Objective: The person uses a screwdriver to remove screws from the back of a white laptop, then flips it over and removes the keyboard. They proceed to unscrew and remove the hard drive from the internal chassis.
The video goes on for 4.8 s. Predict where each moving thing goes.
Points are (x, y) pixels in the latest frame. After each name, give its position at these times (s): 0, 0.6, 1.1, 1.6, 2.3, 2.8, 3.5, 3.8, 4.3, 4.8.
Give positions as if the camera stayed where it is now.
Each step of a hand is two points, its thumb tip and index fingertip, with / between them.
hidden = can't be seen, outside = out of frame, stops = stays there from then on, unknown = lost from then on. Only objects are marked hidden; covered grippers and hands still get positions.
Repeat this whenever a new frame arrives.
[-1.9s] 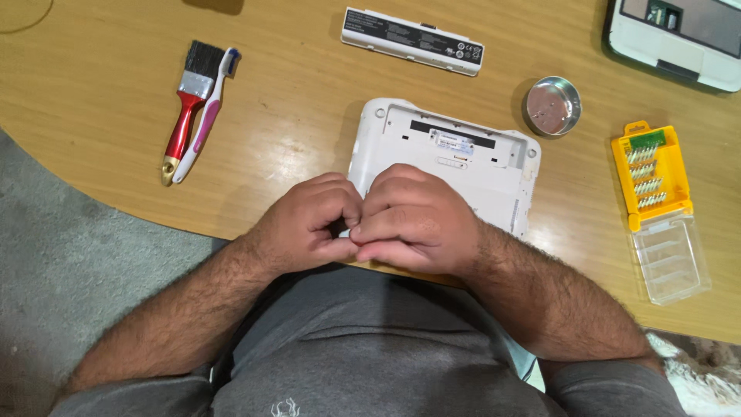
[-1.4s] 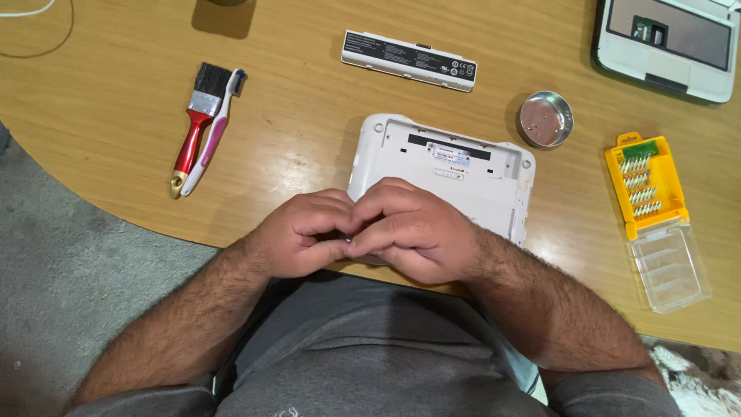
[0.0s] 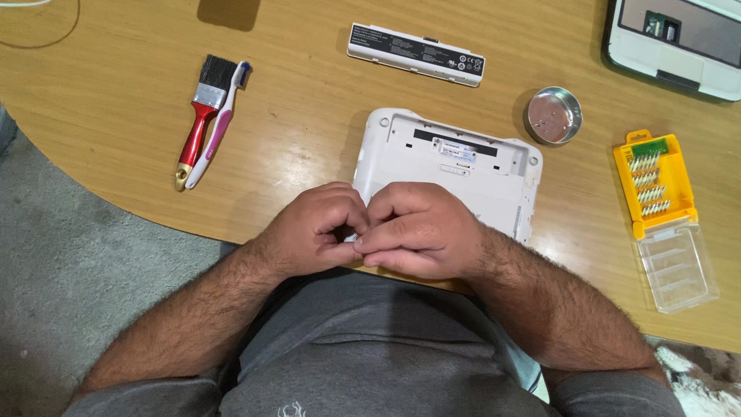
orange screwdriver: (365, 245) (374, 247) hidden hidden hidden (378, 249) (374, 245) (371, 238) (364, 227) (332, 208)
left hand: (383, 250)/(362, 237) (375, 247)/(350, 240) (375, 251)/(365, 238) (380, 247)/(356, 239) (368, 245)/(354, 253) (382, 248)/(361, 237) (382, 246)/(360, 237) (379, 251)/(362, 234) (367, 237)/(361, 235) (351, 222)/(354, 206)
right hand: (367, 258)/(354, 249) (381, 247)/(347, 244) (373, 250)/(347, 252) (372, 264)/(359, 249) (380, 246)/(354, 264) (368, 257)/(355, 247) (365, 265)/(353, 237) (373, 239)/(351, 242) (403, 214)/(365, 213) (385, 215)/(364, 196)

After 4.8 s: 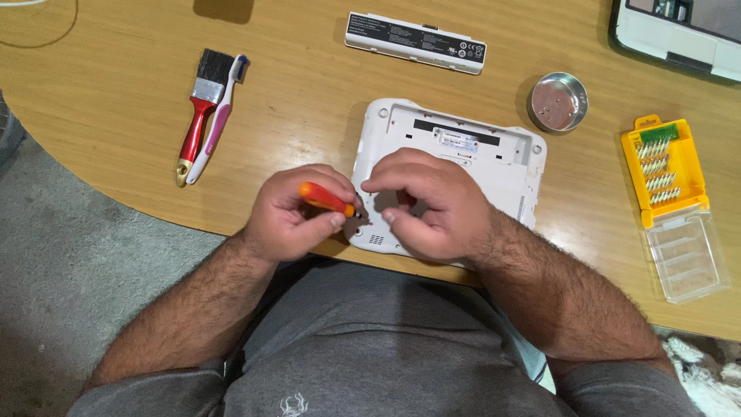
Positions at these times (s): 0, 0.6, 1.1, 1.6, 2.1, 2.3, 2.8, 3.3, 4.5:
orange screwdriver: (330, 200) (310, 184) (311, 180) (332, 196) (372, 223) (361, 208) (395, 237) (408, 251) (408, 259)
left hand: (349, 215)/(352, 199) (332, 194)/(328, 177) (332, 192)/(330, 176) (348, 209)/(353, 187) (380, 230)/(390, 210) (370, 225)/(379, 203) (405, 248)/(408, 235) (409, 255)/(414, 242) (410, 251)/(406, 245)
right hand: (383, 207)/(361, 188) (364, 205)/(368, 199) (585, 94)/(583, 98) (598, 97)/(596, 99) (462, 168)/(470, 169) (460, 173)/(466, 172) (472, 153)/(478, 152) (468, 163)/(473, 163) (405, 269)/(396, 256)

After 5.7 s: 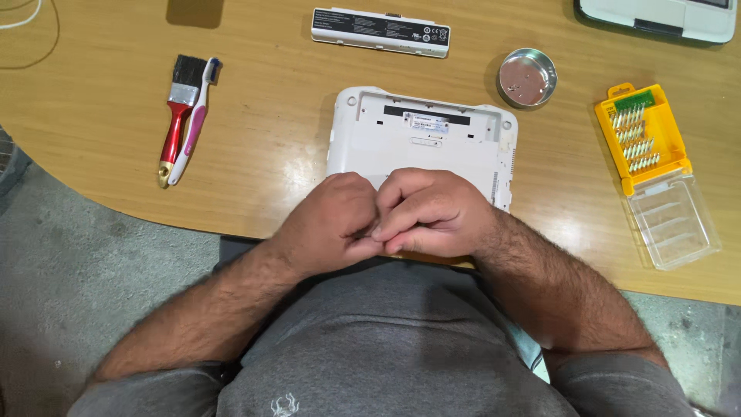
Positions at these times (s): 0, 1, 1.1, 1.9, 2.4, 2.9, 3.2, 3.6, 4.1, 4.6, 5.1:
left hand: (394, 233)/(362, 234) (398, 236)/(367, 231) (400, 233)/(371, 233) (389, 233)/(367, 237) (400, 238)/(375, 228) (384, 230)/(366, 236) (391, 237)/(361, 232) (392, 239)/(383, 224) (395, 237)/(371, 229) (380, 226)/(368, 237) (396, 233)/(372, 226)
right hand: (382, 252)/(376, 239) (389, 246)/(376, 241) (384, 245)/(376, 239) (400, 234)/(379, 248) (389, 238)/(376, 235) (403, 232)/(380, 250) (393, 253)/(372, 237) (391, 241)/(374, 244) (390, 252)/(377, 238) (393, 230)/(374, 242) (385, 244)/(379, 236)

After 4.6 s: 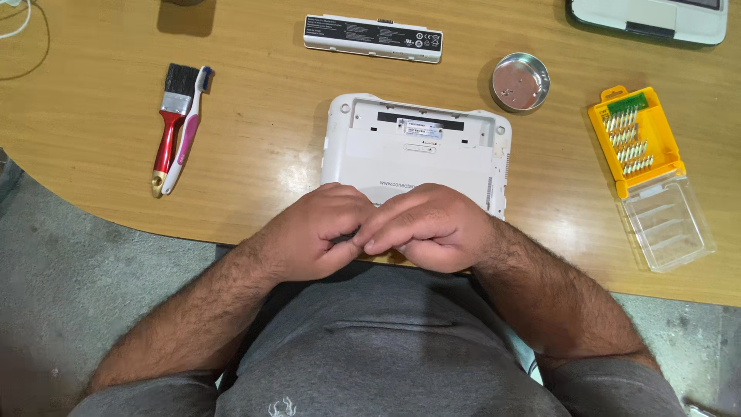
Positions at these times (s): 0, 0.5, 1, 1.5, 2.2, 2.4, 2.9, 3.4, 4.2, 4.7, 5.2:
orange screwdriver: hidden (385, 246) (385, 236) (354, 213) (316, 178) (317, 176) (309, 147) (428, 117) (523, 121) (511, 128) (509, 138)
left hand: (374, 235)/(362, 246) (391, 241)/(367, 234) (380, 236)/(371, 238) (360, 226)/(365, 210) (329, 187)/(320, 167) (334, 185)/(322, 164) (319, 166)/(317, 137) (422, 136)/(442, 103) (380, 75)/(386, 65) (391, 92)/(398, 89) (391, 95)/(399, 93)
right hand: (387, 239)/(367, 252) (379, 253)/(373, 246) (400, 232)/(374, 231) (404, 205)/(387, 190) (369, 204)/(371, 193) (373, 198)/(370, 200) (548, 86)/(551, 92) (553, 80)/(558, 84) (499, 126)/(509, 116) (487, 131)/(491, 131) (484, 137)/(480, 135)

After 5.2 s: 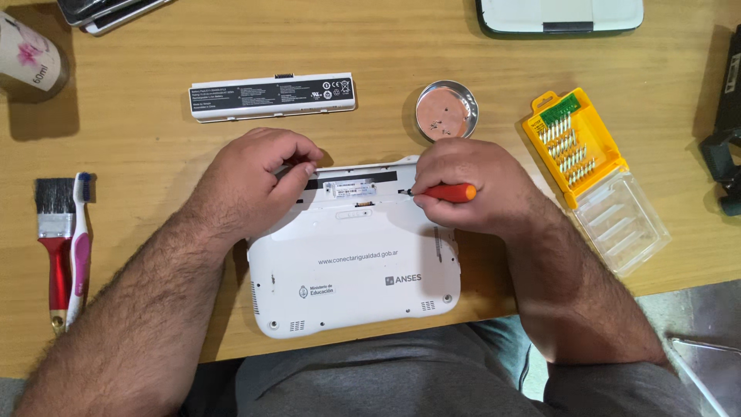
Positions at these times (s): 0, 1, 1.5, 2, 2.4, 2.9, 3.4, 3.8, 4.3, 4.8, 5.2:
orange screwdriver: (445, 193) (381, 191) (334, 194) (334, 211) (439, 154) (440, 175) (441, 183) (441, 171) (333, 190) (333, 208) (348, 206)
left hand: (308, 166)/(315, 161) (305, 159)/(318, 162) (287, 158)/(313, 155) (284, 158)/(305, 163) (297, 202)/(308, 166) (302, 200)/(309, 164) (300, 195)/(306, 168) (295, 171)/(309, 160) (293, 170)/(305, 172) stops
right hand: (418, 194)/(413, 195) (351, 205)/(351, 189) (318, 206)/(310, 200) (313, 218)/(304, 216) (405, 164)/(411, 155) (407, 187)/(413, 184) (407, 190)/(409, 192) (402, 183)/(411, 174) (315, 204)/(309, 190) (313, 216)/(306, 212) (313, 212)/(312, 207)

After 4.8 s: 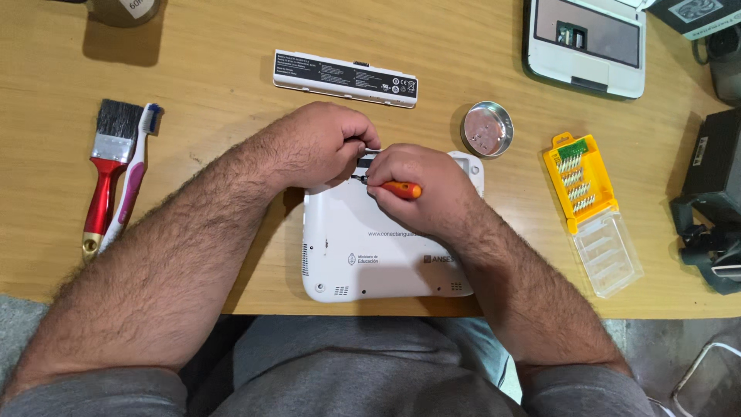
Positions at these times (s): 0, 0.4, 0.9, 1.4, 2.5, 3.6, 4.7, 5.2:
white laptop: (394, 226) (393, 228) (394, 226) (397, 226) (404, 227) (299, 303) (401, 252) (407, 256)
orange screwdriver: (396, 188) (417, 186) (531, 231) (514, 217) (518, 228) stops
left hand: (358, 149)/(367, 158) (360, 145)/(368, 155) (360, 135)/(375, 141) (356, 135)/(368, 140) (332, 168)/(336, 153) (236, 362)/(250, 186) (326, 242)/(314, 188) (331, 330)/(324, 221)
right hand: (373, 193)/(370, 187) (381, 186)/(383, 182) (505, 231)/(517, 208) (502, 227)/(509, 208) (456, 298)/(503, 258) (341, 416)/(348, 409) (450, 329)/(472, 264) (472, 321)/(487, 267)

